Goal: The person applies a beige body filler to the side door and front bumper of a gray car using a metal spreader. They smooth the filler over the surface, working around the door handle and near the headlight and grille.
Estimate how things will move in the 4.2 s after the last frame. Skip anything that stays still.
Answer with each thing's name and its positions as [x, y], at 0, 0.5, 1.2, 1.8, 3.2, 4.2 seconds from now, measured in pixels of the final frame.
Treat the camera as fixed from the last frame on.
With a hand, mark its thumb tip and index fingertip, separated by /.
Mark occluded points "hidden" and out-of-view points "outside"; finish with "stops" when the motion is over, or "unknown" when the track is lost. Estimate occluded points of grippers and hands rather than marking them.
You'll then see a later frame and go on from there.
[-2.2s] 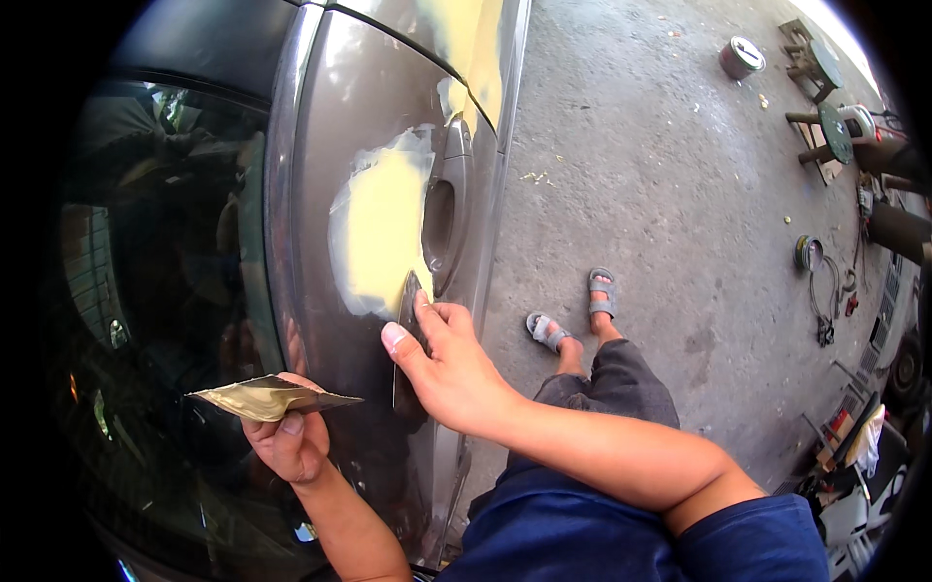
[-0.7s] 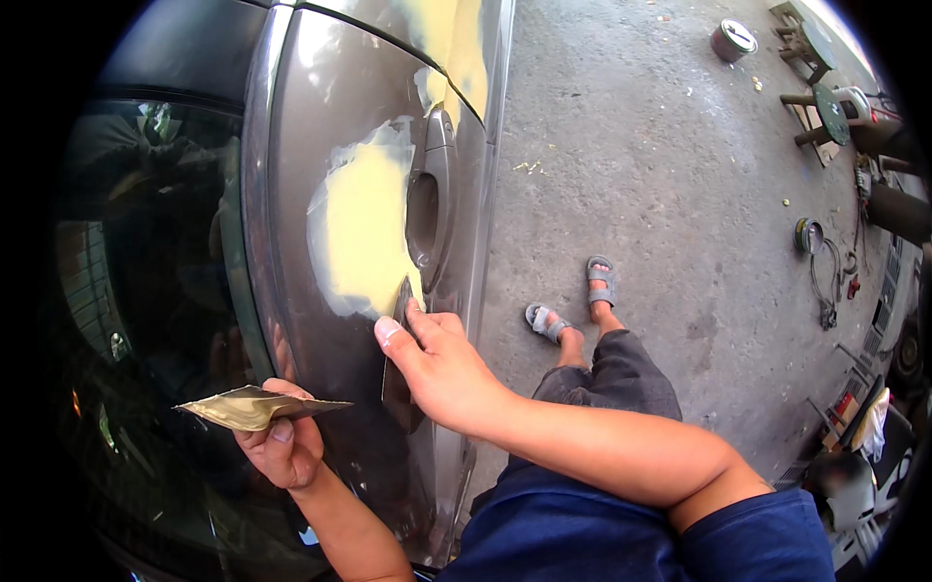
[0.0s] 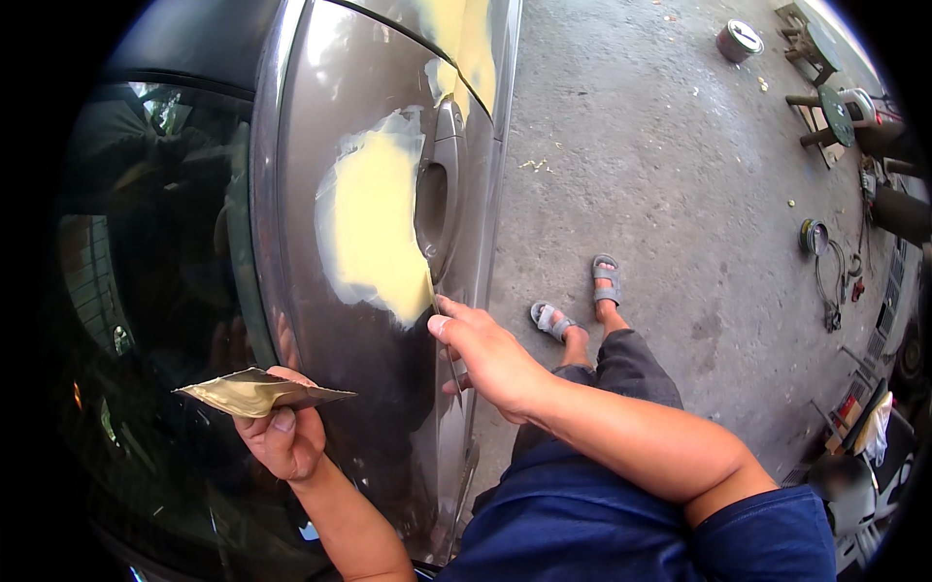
wide metal plate with beige filler: [262, 393] [263, 394] [263, 391] [265, 394] [271, 393] [283, 410]
small metal spreader: [444, 332] [422, 385] [447, 354] [413, 335] [370, 348] [444, 248]
left hand: [293, 422]/[243, 363] [291, 420]/[238, 364] [290, 418]/[240, 361] [295, 421]/[245, 365] [296, 424]/[249, 368] [304, 451]/[269, 398]
right hand: [434, 320]/[444, 306] [407, 381]/[421, 338] [439, 343]/[441, 315] [398, 304]/[426, 292] [354, 352]/[399, 300] [476, 290]/[453, 243]

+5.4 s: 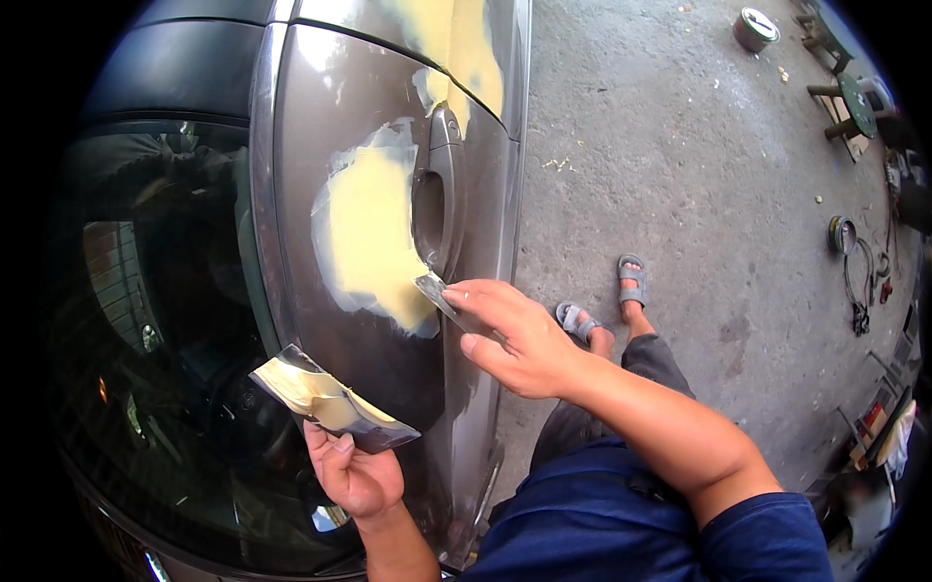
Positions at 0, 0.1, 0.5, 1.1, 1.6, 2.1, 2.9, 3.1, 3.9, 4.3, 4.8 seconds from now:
wide metal plate with beige filler: [331, 402] [343, 394] [310, 411] [314, 425] [306, 425] [303, 419] [310, 418] [321, 423] [308, 428] [338, 417] [336, 414]
small metal spreader: [449, 307] [452, 330] [484, 349] [450, 325] [406, 319] [457, 356] [473, 352] [466, 337] [404, 391] [472, 391] [488, 359]
left hand: [345, 445]/[318, 389] [357, 442]/[329, 383] [329, 459]/[294, 401] [334, 466]/[301, 414] [323, 462]/[292, 414] [321, 460]/[290, 408] [327, 466]/[300, 407] [337, 470]/[311, 411] [320, 465]/[290, 417] [351, 464]/[329, 404] [354, 467]/[321, 405]
right hand: [470, 343]/[453, 294] [476, 377]/[452, 320] [479, 345]/[458, 321] [436, 276]/[431, 295] [380, 305]/[429, 281] [440, 353]/[453, 320] [462, 336]/[455, 311] [454, 318]/[450, 300] [397, 404]/[417, 345] [478, 420]/[443, 364] [513, 393]/[485, 352]

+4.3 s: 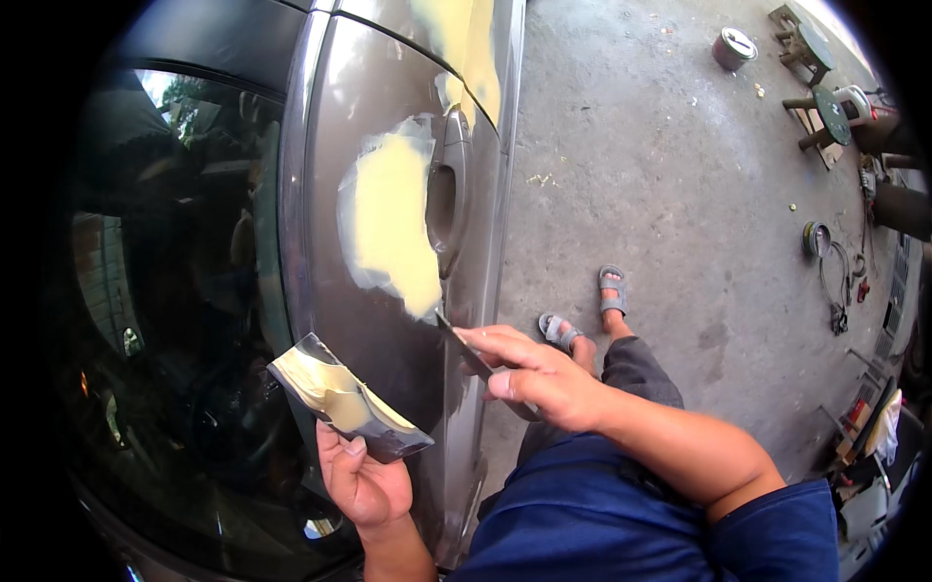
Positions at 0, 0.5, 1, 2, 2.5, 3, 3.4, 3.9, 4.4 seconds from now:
wide metal plate with beige filler: [345, 400] [345, 394] [364, 391] [555, 581] [670, 558] [872, 417] [730, 580] outside outside
small metal spreader: [485, 367] [492, 346] [581, 322] [633, 570] outside [921, 380] [872, 385] [744, 511] [663, 567]
left hand: [358, 450]/[335, 387] [364, 448]/[330, 386] [406, 452]/[347, 388] [566, 580]/outside [639, 566]/[640, 569] [859, 450]/[867, 411] outside/[729, 581] outside outside
right hand: [493, 393]/[455, 343] [517, 377]/[488, 340] [591, 323]/[562, 309] [657, 577]/[648, 528] [781, 567]/outside unknown

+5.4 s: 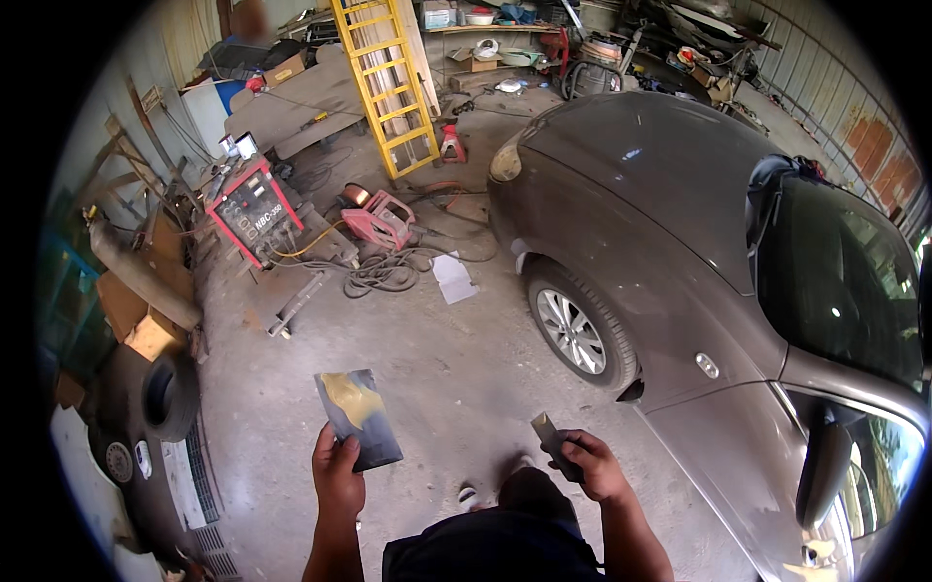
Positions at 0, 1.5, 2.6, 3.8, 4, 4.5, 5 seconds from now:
wide metal plate with beige filler: [358, 419] [367, 117] [446, 65] [529, 70] [524, 76] [513, 97] [523, 104]
small metal spreader: [556, 445] [461, 152] [469, 99] [486, 107] [481, 102] [500, 138] [515, 144]
left hand: [355, 440]/[350, 409] [361, 118]/[362, 117] [441, 64]/[446, 64] [523, 67]/[530, 70] [522, 71]/[527, 76] [512, 91]/[516, 98] [522, 99]/[526, 104]
right hand: [566, 446]/[556, 438] [466, 146]/[464, 152] [473, 97]/[473, 102] [485, 104]/[490, 112] [480, 100]/[485, 107] [499, 132]/[500, 141] [517, 139]/[515, 140]

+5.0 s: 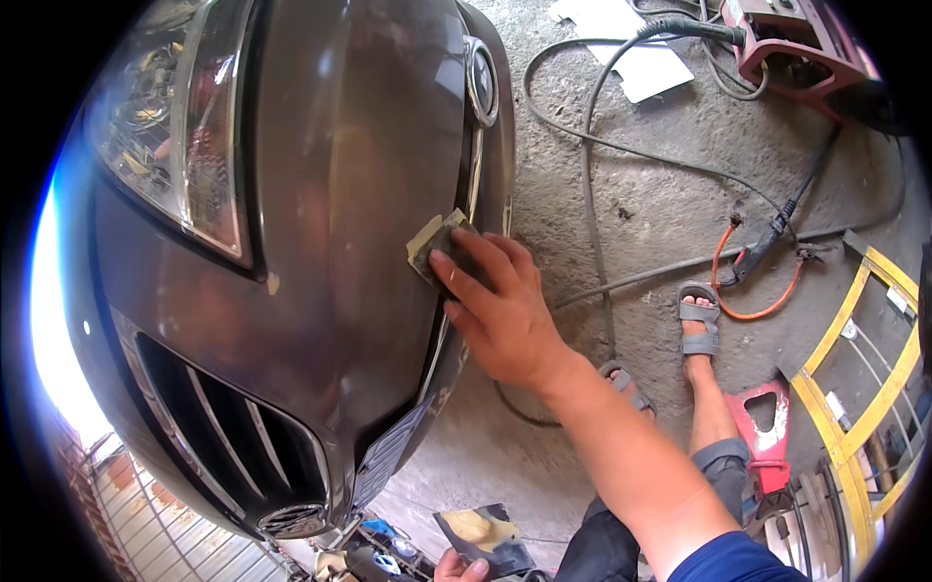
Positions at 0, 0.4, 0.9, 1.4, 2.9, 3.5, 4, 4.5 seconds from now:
wide metal plate with beige filler: [484, 541] [461, 523] [443, 508] [409, 473] [414, 491] [408, 495] [404, 507] [405, 505]
small metal spreader: [449, 255] [464, 297] [466, 297] [466, 333] [422, 244] [443, 300] [429, 288] [420, 289]
left hand: [482, 559]/[477, 539] [465, 547]/[457, 519] [451, 536]/[436, 499] [423, 511]/[391, 469] [432, 527]/[403, 503] [429, 526]/[392, 499] [431, 541]/[382, 520] [429, 537]/[395, 510]
right hand: [459, 310]/[439, 260] [472, 339]/[454, 297] [470, 339]/[451, 296] [476, 377]/[458, 338] [468, 291]/[407, 271] [454, 341]/[427, 299] [473, 339]/[414, 311] [453, 332]/[397, 309]

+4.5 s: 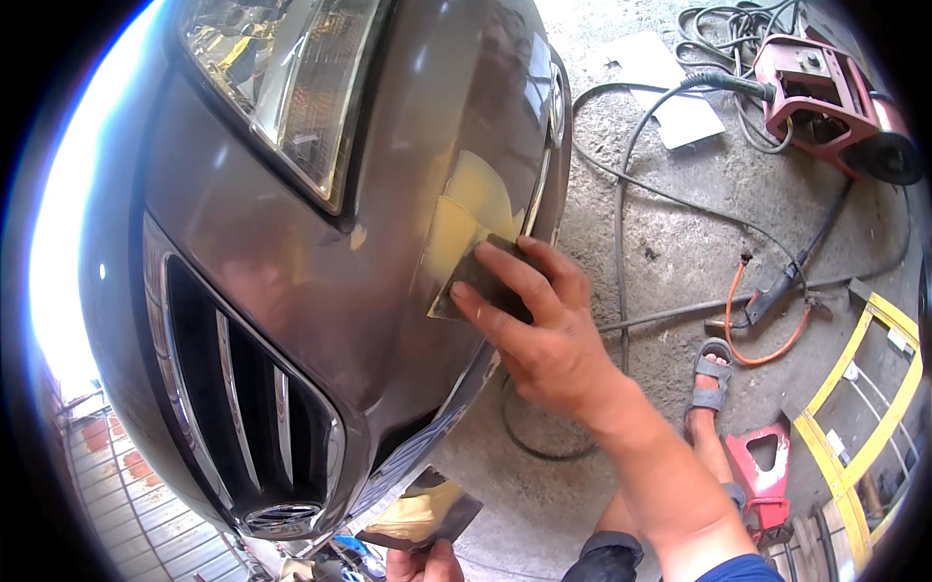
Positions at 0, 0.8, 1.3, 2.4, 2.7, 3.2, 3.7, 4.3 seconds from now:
wide metal plate with beige filler: [422, 512] [422, 520] [415, 491] [420, 501] [421, 501] [415, 504] [427, 505] [420, 498]
small metal spreader: [486, 282] [474, 258] [476, 350] [485, 252] [478, 266] [496, 327] [504, 226] [510, 262]
left hand: [443, 549]/[412, 517] [442, 556]/[411, 523] [440, 540]/[399, 498] [441, 543]/[408, 516] [443, 542]/[409, 511] [441, 543]/[397, 512] [455, 553]/[406, 531] [446, 542]/[420, 508]
right hand: [509, 332]/[465, 296] [510, 311]/[458, 285] [486, 391]/[465, 354] [510, 308]/[475, 284] [499, 317]/[461, 294] [494, 365]/[476, 337] [529, 284]/[486, 252] [515, 305]/[487, 277]

